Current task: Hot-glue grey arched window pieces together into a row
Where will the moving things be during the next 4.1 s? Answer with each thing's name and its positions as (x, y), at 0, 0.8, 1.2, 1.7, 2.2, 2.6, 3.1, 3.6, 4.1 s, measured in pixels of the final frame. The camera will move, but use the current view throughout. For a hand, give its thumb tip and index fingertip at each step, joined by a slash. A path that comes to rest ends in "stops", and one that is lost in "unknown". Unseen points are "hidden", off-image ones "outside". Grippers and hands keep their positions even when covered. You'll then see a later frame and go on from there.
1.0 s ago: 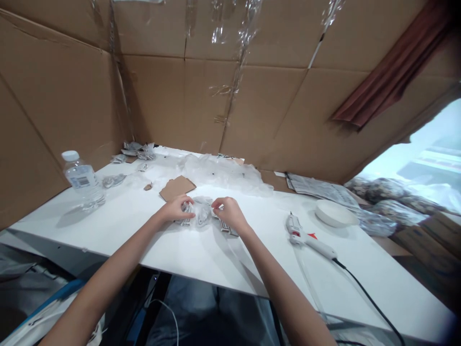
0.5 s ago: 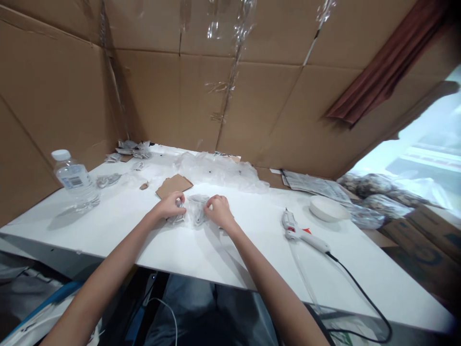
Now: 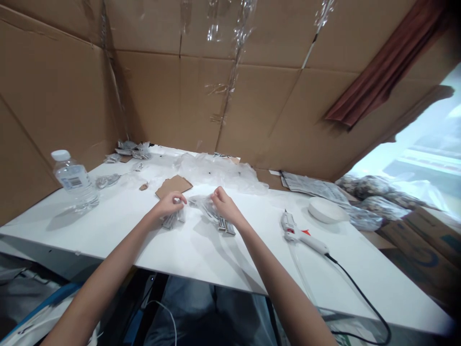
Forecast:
clear plastic bag of window pieces: (175, 215) (180, 212) (181, 209) (179, 204) (180, 199) (182, 200) (183, 210) (226, 160) hidden
clear plastic bag of window pieces: (208, 208) (202, 212) (207, 211) (210, 207) (218, 207) (216, 195) (190, 213) (231, 159) hidden
left hand: (188, 201)/(188, 199) (186, 199)/(184, 197) (186, 195)/(184, 194) (185, 191)/(184, 188) (181, 187)/(181, 184) (182, 188)/(182, 186) (186, 191)/(187, 189) (187, 188)/(188, 186) (189, 194)/(188, 192)
right hand: (208, 194)/(210, 195) (197, 217)/(196, 217) (207, 196)/(207, 201) (212, 190)/(211, 190) (214, 211)/(218, 200) (223, 195)/(221, 195) (183, 199)/(186, 204) (225, 160)/(225, 160) (194, 190)/(195, 190)

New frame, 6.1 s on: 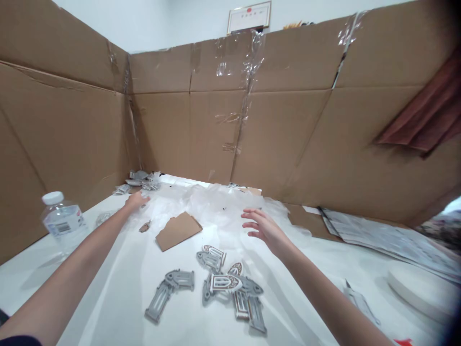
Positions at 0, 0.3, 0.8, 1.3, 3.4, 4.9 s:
small clear plastic bag: (144, 196) (144, 199) (219, 239) (239, 262) (252, 267) hidden
clear plastic bag of window pieces: (105, 217) (105, 217) (105, 217) hidden (133, 225) (239, 224)
left hand: (149, 197)/(146, 193) (153, 196)/(150, 193) (214, 238)/(225, 224) (150, 206)/(148, 200) (145, 218)/(144, 217) (194, 212)/(191, 204)
right hand: (246, 214)/(244, 212) (243, 217)/(241, 214) (218, 237)/(222, 243) (240, 259)/(247, 263) (251, 250)/(249, 254) (229, 214)/(229, 220)

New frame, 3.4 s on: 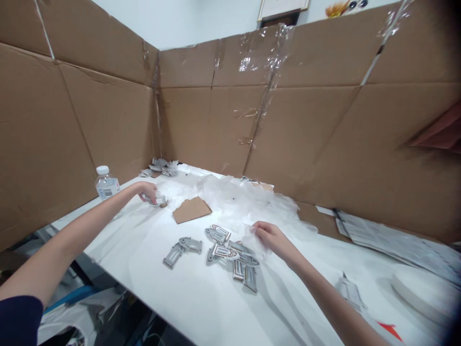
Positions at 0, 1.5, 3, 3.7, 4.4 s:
clear plastic bag of window pieces: (158, 200) (247, 208) hidden hidden hidden
clear plastic bag of window pieces: hidden (171, 168) hidden (236, 198) (262, 214)
clear plastic bag of window pieces: hidden hidden hidden (215, 212) (218, 226)
clear plastic bag of window pieces: hidden hidden hidden (221, 201) (226, 217)
left hand: (167, 196)/(166, 195) (207, 195)/(206, 189) unknown
right hand: (254, 229)/(253, 234) (239, 200)/(238, 206) (258, 206)/(259, 206) (236, 207)/(232, 209) (259, 208)/(255, 213)

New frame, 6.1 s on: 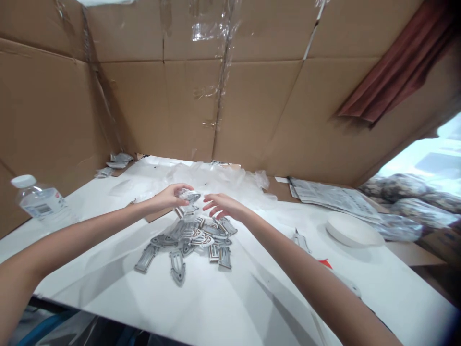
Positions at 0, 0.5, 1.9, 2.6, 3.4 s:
clear plastic bag of window pieces: (187, 210) (194, 213) (184, 220) (222, 171) hidden
clear plastic bag of window pieces: (190, 196) (191, 193) (187, 192) (183, 187) (190, 198)
left hand: (191, 204)/(195, 192) (193, 205)/(196, 188) (186, 205)/(192, 187) (183, 180)/(186, 179) (188, 187)/(190, 190)
right hand: (205, 194)/(204, 201) (197, 204)/(196, 204) (187, 208)/(191, 209) (210, 172)/(212, 171) (196, 198)/(200, 198)

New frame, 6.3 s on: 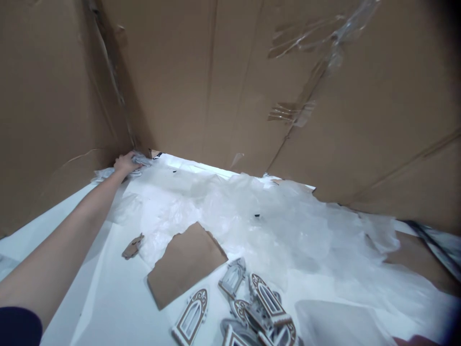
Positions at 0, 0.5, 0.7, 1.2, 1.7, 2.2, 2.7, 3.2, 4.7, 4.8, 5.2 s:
clear plastic bag of window pieces: (141, 160) (136, 163) (130, 164) (170, 175) hidden hidden hidden hidden hidden hidden hidden
clear plastic bag of window pieces: hidden (129, 169) (124, 169) (157, 160) (242, 277) (239, 323) (226, 311) outside (244, 323) (245, 337) (249, 302)
clear plastic bag of window pieces: hidden (125, 178) (121, 176) (144, 183) (189, 333) outside outside outside (170, 335) (171, 329) (168, 299)
left hand: (139, 162)/(134, 158) (134, 159)/(131, 155) (132, 156)/(128, 153) (174, 156)/(173, 151) (281, 322)/(273, 268) outside/(256, 311) outside/(247, 305) outside/(268, 339) (247, 267)/(238, 275) (244, 267)/(236, 274) (227, 256)/(222, 263)

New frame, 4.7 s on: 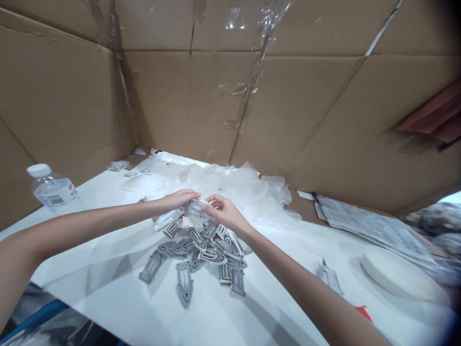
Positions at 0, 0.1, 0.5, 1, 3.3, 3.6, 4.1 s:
clear plastic bag of window pieces: (197, 210) (197, 215) (201, 205) (234, 169) hidden hidden hidden
clear plastic bag of window pieces: (166, 220) (167, 220) (165, 214) (172, 214) (215, 213) (231, 199) hidden
grey arched window pieces: (137, 173) (137, 173) (137, 173) (137, 173) (149, 171) (179, 174) (201, 220)
left hand: (202, 194)/(199, 201) (201, 195)/(199, 202) (195, 195)/(194, 202) (200, 192)/(200, 195) (155, 172)/(155, 169) (178, 184)/(182, 179) (197, 232)/(210, 223)
right hand: (200, 207)/(204, 205) (201, 205)/(202, 211) (207, 200)/(205, 206) (232, 174)/(227, 178) (221, 203)/(225, 210) (234, 194)/(238, 198) (259, 177)/(262, 179)

